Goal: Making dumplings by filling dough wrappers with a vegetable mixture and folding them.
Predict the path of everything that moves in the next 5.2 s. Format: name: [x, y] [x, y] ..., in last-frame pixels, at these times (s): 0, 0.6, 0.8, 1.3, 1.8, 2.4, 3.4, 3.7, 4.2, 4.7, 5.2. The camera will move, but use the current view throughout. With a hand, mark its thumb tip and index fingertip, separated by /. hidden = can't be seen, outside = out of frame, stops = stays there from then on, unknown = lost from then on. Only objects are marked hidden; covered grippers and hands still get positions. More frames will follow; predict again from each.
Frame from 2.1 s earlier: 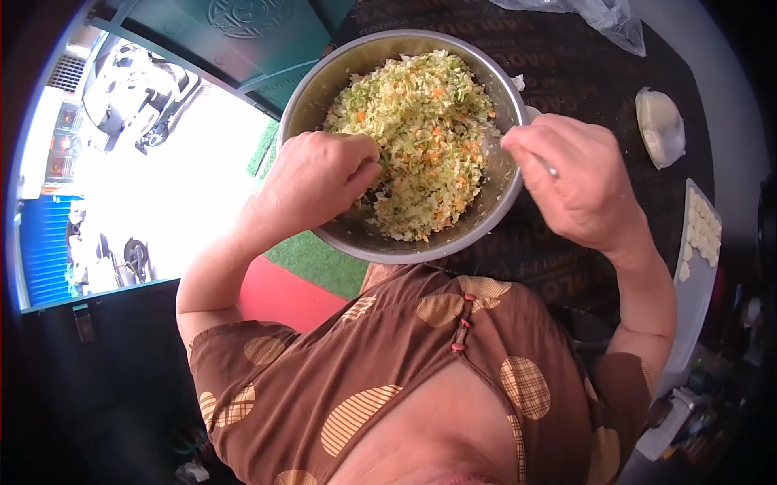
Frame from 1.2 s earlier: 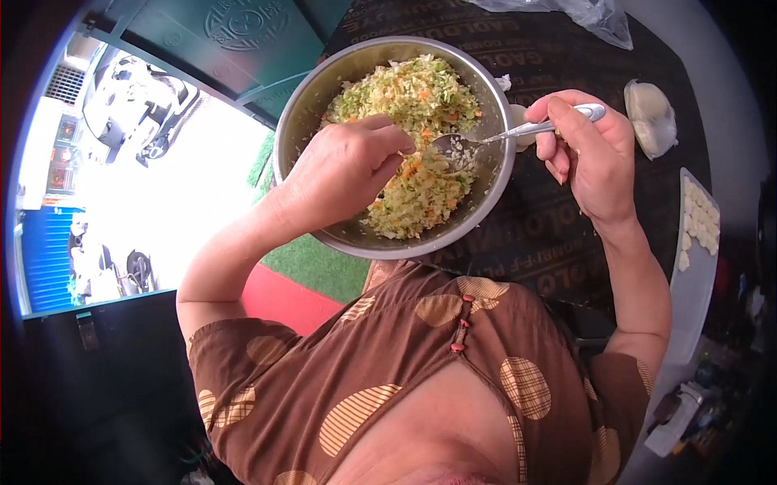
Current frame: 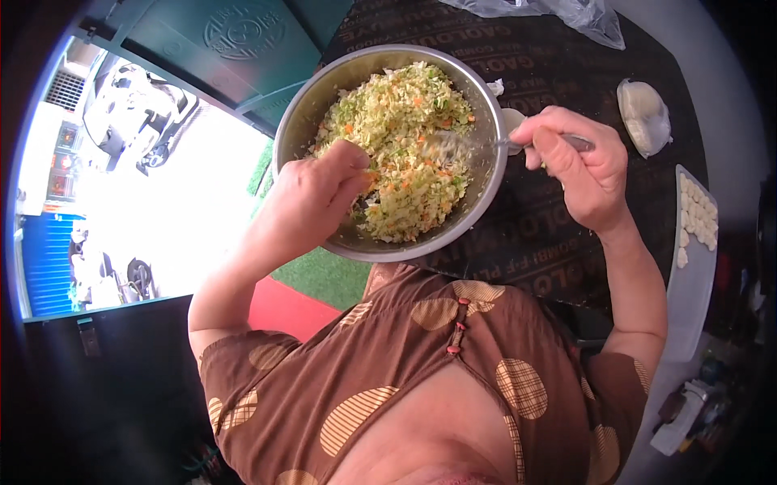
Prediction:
metal spoon: [504, 144] [462, 161] [480, 137] [471, 165] [380, 222] [452, 162] [453, 169] [461, 147] [411, 167] [441, 158] [439, 180]
small carrot piece: [369, 175] [356, 161] [351, 159] [349, 162] [327, 152] [336, 159] hidden hidden hidden hidden hidden
left hand: [361, 180]/[356, 176] [344, 172]/[336, 168] [343, 168]/[336, 161] [339, 171]/[333, 169] [320, 162]/[314, 157] [324, 166]/[317, 159] [329, 166]/[338, 157] [319, 174]/[337, 164] [323, 171]/[344, 162] stops
right hand: [533, 138]/[517, 145] [504, 155]/[489, 157] [535, 140]/[517, 138] [505, 167]/[495, 166] [395, 232]/[401, 223] [481, 184]/[473, 171] [483, 172]/[478, 165] [482, 154]/[482, 146] [432, 180]/[426, 169] [484, 135]/[471, 145] [470, 175]/[463, 175]

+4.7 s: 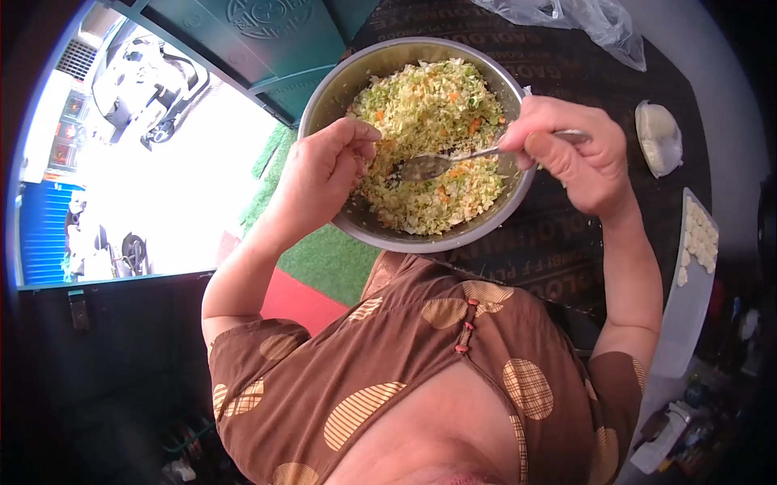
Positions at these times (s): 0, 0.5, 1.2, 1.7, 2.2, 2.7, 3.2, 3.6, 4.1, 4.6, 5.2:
metal spoon: [486, 153] [482, 175] [531, 168] [538, 140] [520, 144] [558, 158] stops
small carrot piece: hidden hidden hidden hidden [357, 141] [463, 163] [529, 163] [562, 165] [589, 167] stops
left hand: [344, 156]/[371, 140] [347, 158]/[371, 145] [357, 154]/[372, 149] [358, 153]/[372, 149] [347, 159]/[378, 116] [455, 174]/[484, 149] [590, 190]/[597, 181] [586, 170]/[592, 167] [599, 240]/[597, 202] [462, 115]/[477, 114] [468, 132]/[470, 127]
right hand: [527, 136]/[512, 144] [510, 173]/[500, 172] [539, 149]/[548, 160] [547, 119]/[537, 126] [553, 110]/[535, 112] [612, 126]/[584, 132] [620, 151]/[607, 150] [587, 182]/[586, 171] [596, 172]/[595, 168] stops

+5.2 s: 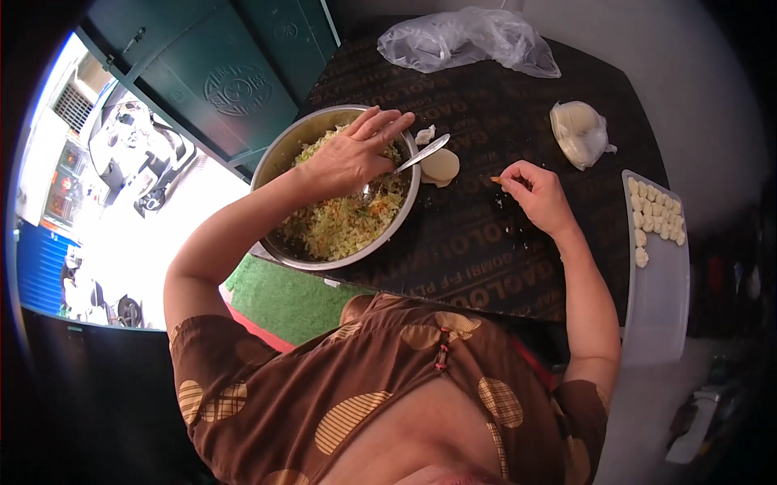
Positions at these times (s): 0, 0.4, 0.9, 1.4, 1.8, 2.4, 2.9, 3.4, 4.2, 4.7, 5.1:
small carrot piece: [497, 179] [494, 181] [495, 177] [372, 188] [336, 194] [345, 197] [341, 199] [341, 192] [334, 206] [334, 194] [334, 200]
left hand: [376, 173]/[379, 169] [376, 173]/[372, 169] [358, 174]/[357, 169] [347, 189]/[352, 186] [329, 195]/[332, 194] [337, 204]/[332, 207] [336, 204]/[332, 206] [331, 195]/[333, 197] [329, 210]/[322, 209] [324, 197]/[327, 198] [329, 200]/[325, 207]
right hand: [504, 180]/[504, 182] [501, 182]/[502, 182] [503, 178]/[501, 179] [382, 187]/[390, 186] [347, 195]/[350, 192] [353, 185]/[357, 185] [351, 193]/[353, 197] [349, 184]/[360, 187] [338, 206]/[351, 207] [346, 192]/[352, 194] [350, 209]/[354, 205]

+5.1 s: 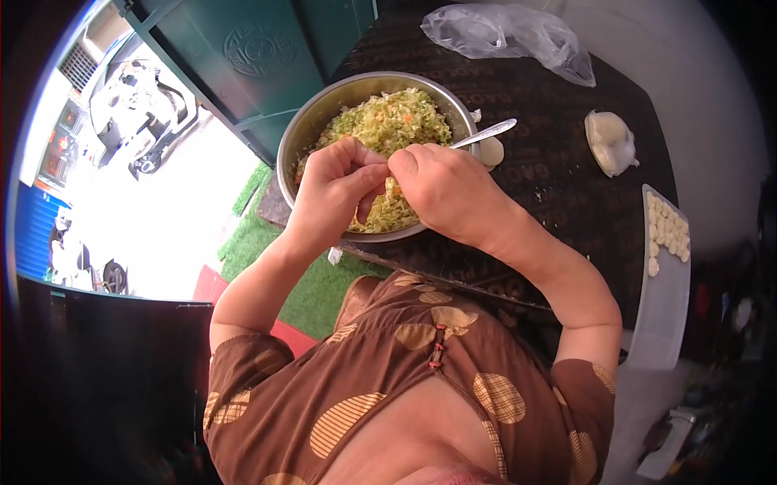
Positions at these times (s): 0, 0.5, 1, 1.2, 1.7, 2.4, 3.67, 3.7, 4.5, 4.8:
left hand: [383, 167]/[376, 173] [372, 177]/[370, 173] [369, 167]/[368, 161] [370, 165]/[370, 164] [359, 158]/[365, 165] [372, 183]/[377, 172] [442, 214]/[448, 160] [441, 210]/[446, 156] [553, 216]/[569, 189] [564, 219]/[571, 205]
right hand: [403, 179]/[409, 176] [387, 180]/[401, 179] [395, 177]/[400, 174] [395, 178]/[400, 173] [388, 180]/[392, 173] [415, 159]/[415, 152] [551, 196]/[549, 191] [557, 197]/[555, 191] [623, 166]/[621, 169] [624, 154]/[620, 160]

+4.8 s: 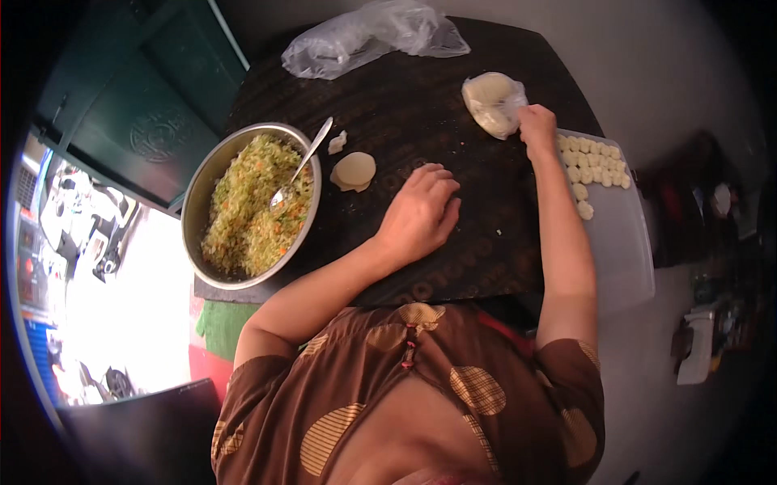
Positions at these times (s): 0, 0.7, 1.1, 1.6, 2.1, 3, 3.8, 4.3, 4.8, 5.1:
left hand: [452, 203]/[454, 187] [446, 157]/[447, 151] [462, 116]/[456, 118] [487, 120]/[477, 136] [459, 121]/[459, 126] [464, 125]/[462, 132] [443, 107]/[448, 113] [443, 106]/[448, 116] [434, 109]/[442, 111] [442, 112]/[452, 116]
right hand: [518, 104]/[516, 112] [456, 148]/[451, 148] [497, 132]/[496, 133] [497, 122]/[493, 133] [509, 122]/[500, 115] [489, 129]/[478, 123] [480, 127]/[482, 111] [479, 121]/[483, 127] [471, 119]/[485, 125] [478, 121]/[491, 128]

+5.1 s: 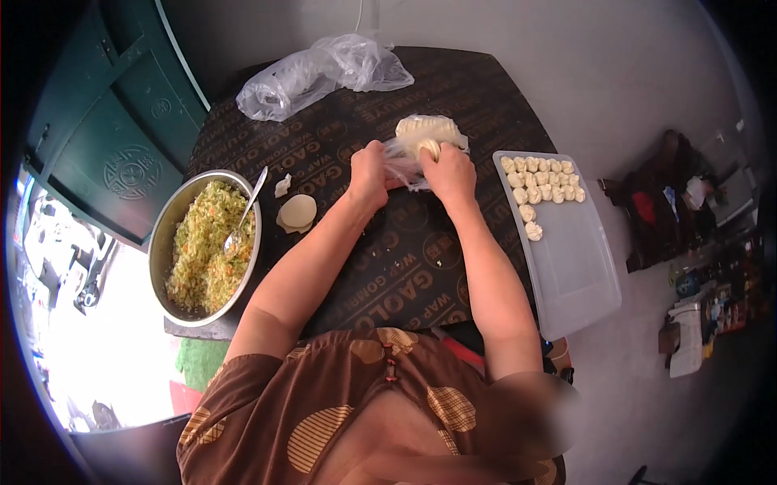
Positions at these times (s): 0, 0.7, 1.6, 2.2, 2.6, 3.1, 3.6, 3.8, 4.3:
plastic bag of dumpling wrappers: [426, 137] [430, 139] [431, 130] [445, 135] [436, 125] [434, 132] stops
thick stack of dumpling wrappers: [429, 150] [430, 159] [477, 128] [500, 125] [487, 127] [398, 163] [306, 200] [301, 202] [313, 196]
left hand: [382, 147]/[393, 149] [404, 146]/[410, 150] [395, 111]/[393, 119] [472, 189]/[470, 165] [468, 188]/[466, 159] [419, 285]/[423, 265] [366, 300]/[373, 294] [371, 307]/[374, 299] [371, 306]/[374, 301]
right hand: [420, 151]/[436, 157] [428, 164]/[438, 164] [479, 126]/[479, 126] [508, 126]/[503, 122] [494, 125]/[491, 123] [401, 156]/[397, 155] [311, 199]/[307, 179] [307, 213]/[304, 190] [315, 190]/[315, 173]

